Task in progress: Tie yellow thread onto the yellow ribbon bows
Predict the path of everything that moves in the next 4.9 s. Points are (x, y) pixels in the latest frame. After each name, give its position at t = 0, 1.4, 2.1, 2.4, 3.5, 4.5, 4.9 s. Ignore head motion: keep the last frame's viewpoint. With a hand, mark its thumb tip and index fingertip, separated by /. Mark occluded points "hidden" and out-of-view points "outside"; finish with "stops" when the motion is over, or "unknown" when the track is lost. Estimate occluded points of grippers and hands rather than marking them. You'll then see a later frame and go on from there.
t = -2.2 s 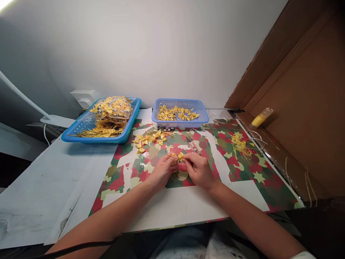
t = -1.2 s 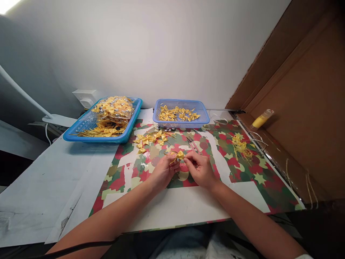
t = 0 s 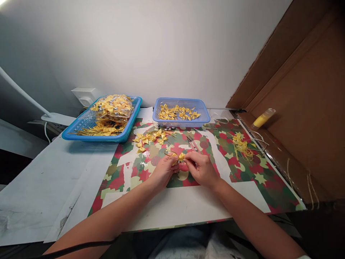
yellow ribbon bow with small bell: (182, 157) (178, 156) (178, 153) (176, 152) (182, 155) stops
thin yellow thread strand: (185, 159) (181, 161) (184, 158) (188, 150) (188, 149) (185, 155) (184, 158)
left hand: (180, 157)/(174, 161) (179, 156)/(176, 163) (177, 152)/(176, 160) (176, 151)/(175, 159) (181, 155)/(179, 154) stops
right hand: (187, 159)/(186, 166) (185, 160)/(181, 159) (189, 159)/(185, 161) (211, 149)/(210, 150) (202, 151)/(196, 149) (189, 159)/(185, 159) (188, 161)/(187, 165)

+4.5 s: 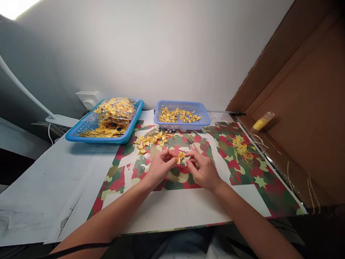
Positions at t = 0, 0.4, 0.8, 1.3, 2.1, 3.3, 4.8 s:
right hand: (189, 161)/(185, 161) (189, 163)/(187, 167) (188, 162)/(188, 167) (186, 162)/(187, 166) (186, 163)/(185, 166) (184, 164)/(185, 167) (180, 164)/(182, 168)

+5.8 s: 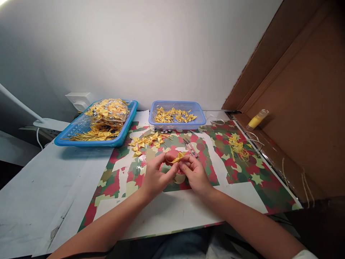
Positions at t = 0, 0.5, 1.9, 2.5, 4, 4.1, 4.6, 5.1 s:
yellow ribbon bow with small bell: (180, 158) (180, 159) (178, 161) (181, 169) (172, 171) (174, 168) (182, 170) (178, 165)
thin yellow thread strand: hidden hidden hidden (192, 157) (180, 156) (180, 157) (182, 161) (180, 158)
left hand: (177, 163)/(176, 163) (177, 162)/(177, 162) (177, 162)/(175, 166) (178, 168)/(176, 173) (174, 151)/(177, 155) (175, 153)/(178, 154) (186, 165)/(185, 163) (180, 157)/(178, 161)
right hand: (178, 161)/(178, 163) (178, 160)/(177, 163) (182, 157)/(181, 160) (204, 143)/(202, 147) (184, 156)/(183, 159) (183, 157)/(183, 160) stops

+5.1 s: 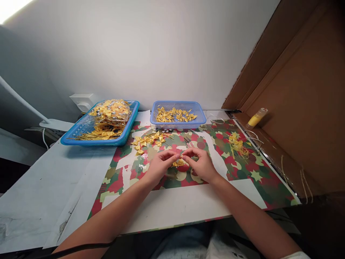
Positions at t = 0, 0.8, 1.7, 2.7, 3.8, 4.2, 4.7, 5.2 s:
yellow ribbon bow with small bell: (180, 163) (178, 162) (179, 166) (179, 167) (176, 170) (175, 169) (176, 169) hidden
left hand: (181, 155)/(179, 159) (179, 153)/(179, 158) (182, 158)/(179, 166) (179, 160)/(176, 166) (176, 159)/(174, 168) (175, 159)/(173, 168) (177, 159)/(174, 168) (179, 157)/(177, 165)
right hand: (183, 156)/(182, 157) (186, 153)/(185, 154) (183, 156)/(183, 160) (184, 156)/(184, 158) (183, 156)/(183, 159) (181, 156)/(183, 161) (181, 157)/(183, 160) (179, 166)/(180, 170)

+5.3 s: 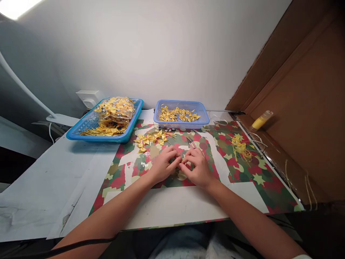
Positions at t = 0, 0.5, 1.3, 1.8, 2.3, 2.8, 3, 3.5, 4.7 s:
left hand: (181, 156)/(179, 164) (183, 161)/(182, 164) (182, 157)/(182, 161) (180, 160)/(177, 163) (191, 153)/(188, 156) (189, 151)/(187, 154) (188, 151)/(186, 154) (188, 150)/(186, 153) (187, 146)/(186, 149)
right hand: (181, 163)/(183, 168) (183, 155)/(182, 159) (183, 155)/(182, 159) (191, 148)/(188, 151) (190, 148)/(188, 152) (188, 155)/(190, 148) (186, 154)/(189, 149) (184, 157)/(187, 151) (184, 160)/(183, 154)

